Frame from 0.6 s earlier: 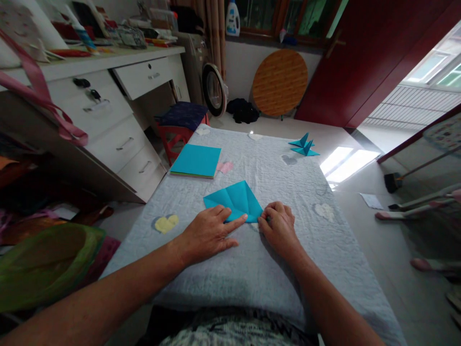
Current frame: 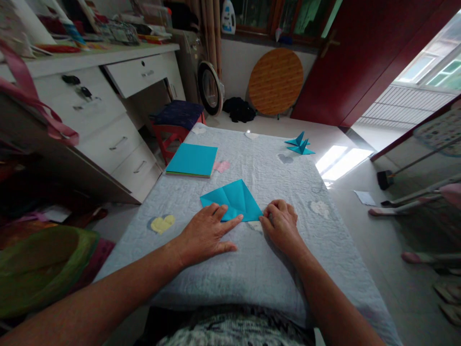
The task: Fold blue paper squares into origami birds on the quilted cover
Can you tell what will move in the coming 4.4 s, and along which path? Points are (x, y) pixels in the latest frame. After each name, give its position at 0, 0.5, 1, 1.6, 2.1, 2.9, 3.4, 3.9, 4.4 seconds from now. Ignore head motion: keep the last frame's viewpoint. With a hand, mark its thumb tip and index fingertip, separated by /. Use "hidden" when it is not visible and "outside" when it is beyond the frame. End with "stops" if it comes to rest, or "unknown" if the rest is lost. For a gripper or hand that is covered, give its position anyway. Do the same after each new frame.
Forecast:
right hand: (263, 217)/(265, 219) (268, 220)/(263, 216) (261, 220)/(260, 219) (260, 219)/(257, 220) (260, 215)/(258, 219) (256, 219)/(254, 219) (258, 214)/(256, 219) stops

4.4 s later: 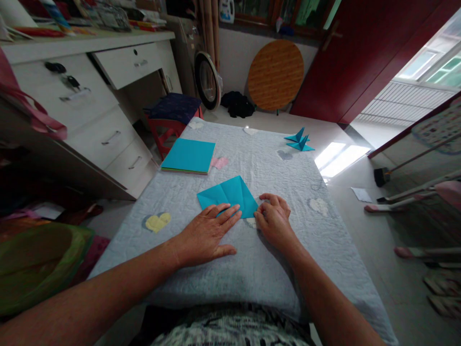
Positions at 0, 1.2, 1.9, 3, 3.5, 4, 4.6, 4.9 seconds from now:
left hand: (237, 253)/(242, 216) (237, 253)/(244, 220) (245, 220)/(245, 211) (246, 213)/(242, 214) stops
right hand: (258, 212)/(258, 219) (266, 217)/(259, 216) (263, 216)/(260, 218) (261, 213)/(259, 216) (258, 214)/(259, 216) (261, 212)/(261, 214) (277, 214)/(269, 207) (257, 221)/(245, 218)

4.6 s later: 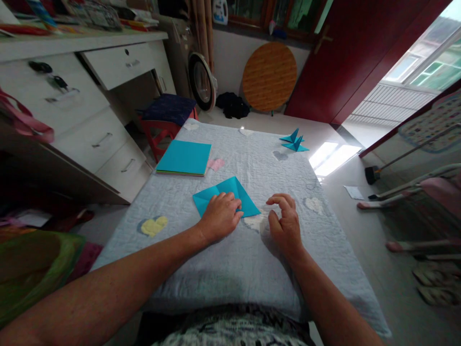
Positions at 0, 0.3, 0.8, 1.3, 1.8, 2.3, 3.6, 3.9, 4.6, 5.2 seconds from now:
left hand: (242, 214)/(238, 213) (242, 213)/(238, 212) (244, 214)/(240, 213) (244, 214)/(239, 212) (248, 215)/(239, 212) (247, 215)/(239, 212) (248, 215)/(239, 212) (245, 214)/(239, 212) (240, 212)/(235, 211) (221, 201)/(209, 205)
right hand: (274, 214)/(266, 207) (254, 221)/(243, 219) (260, 213)/(257, 215) (263, 213)/(261, 216) (259, 212)/(257, 217) (259, 212)/(257, 216) (258, 210)/(259, 204) (258, 213)/(259, 194) (249, 225)/(236, 222) (230, 241)/(227, 219)

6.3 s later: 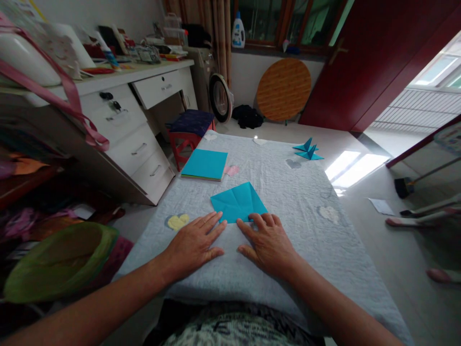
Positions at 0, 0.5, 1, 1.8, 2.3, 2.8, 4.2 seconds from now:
creased blue origami paper: (240, 204) (241, 204) (240, 205) (244, 198) (241, 214) (241, 209) (242, 208)
left hand: (220, 249)/(226, 225) (216, 243)/(220, 226) (225, 196)/(229, 184) (224, 209)/(234, 192) (239, 230)/(235, 233) (235, 227)/(233, 230) (231, 216)/(224, 222)
right hand: (239, 247)/(238, 222) (277, 235)/(274, 225) (251, 223)/(245, 201) (270, 212)/(268, 212) (267, 226)/(254, 222) (266, 224)/(261, 226) (267, 222)/(268, 227)

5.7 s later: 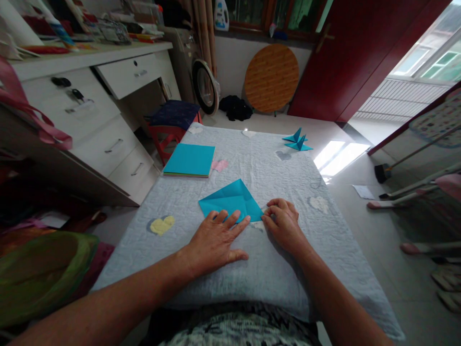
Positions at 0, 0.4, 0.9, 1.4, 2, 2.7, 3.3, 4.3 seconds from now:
left hand: (247, 255)/(250, 220) (247, 255)/(250, 220) (247, 257)/(251, 223) (246, 259)/(249, 223) (246, 259)/(249, 223) (247, 258)/(249, 223) (245, 258)/(247, 225) (209, 260)/(212, 234)
right hand: (264, 216)/(265, 220) (266, 220)/(262, 219) (261, 217)/(259, 221) (261, 215)/(261, 222) (280, 213)/(274, 209) (263, 212)/(265, 193) (252, 228)/(241, 225) (269, 237)/(265, 221)

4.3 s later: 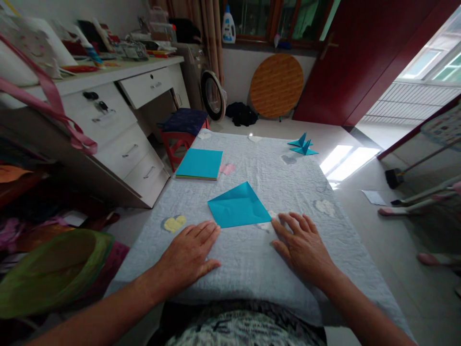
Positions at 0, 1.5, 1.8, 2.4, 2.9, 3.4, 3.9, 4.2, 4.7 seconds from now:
left hand: (217, 258)/(220, 234) (222, 229)/(235, 212) (232, 221)/(242, 218) (239, 225)/(234, 230) (234, 214)/(230, 219) (230, 213)/(227, 216) (229, 210)/(225, 215) (229, 211)/(226, 214) (233, 217)/(237, 221)
right hand: (275, 239)/(271, 223) (263, 218)/(260, 221) (266, 216)/(260, 220) (269, 221)/(264, 223) stops

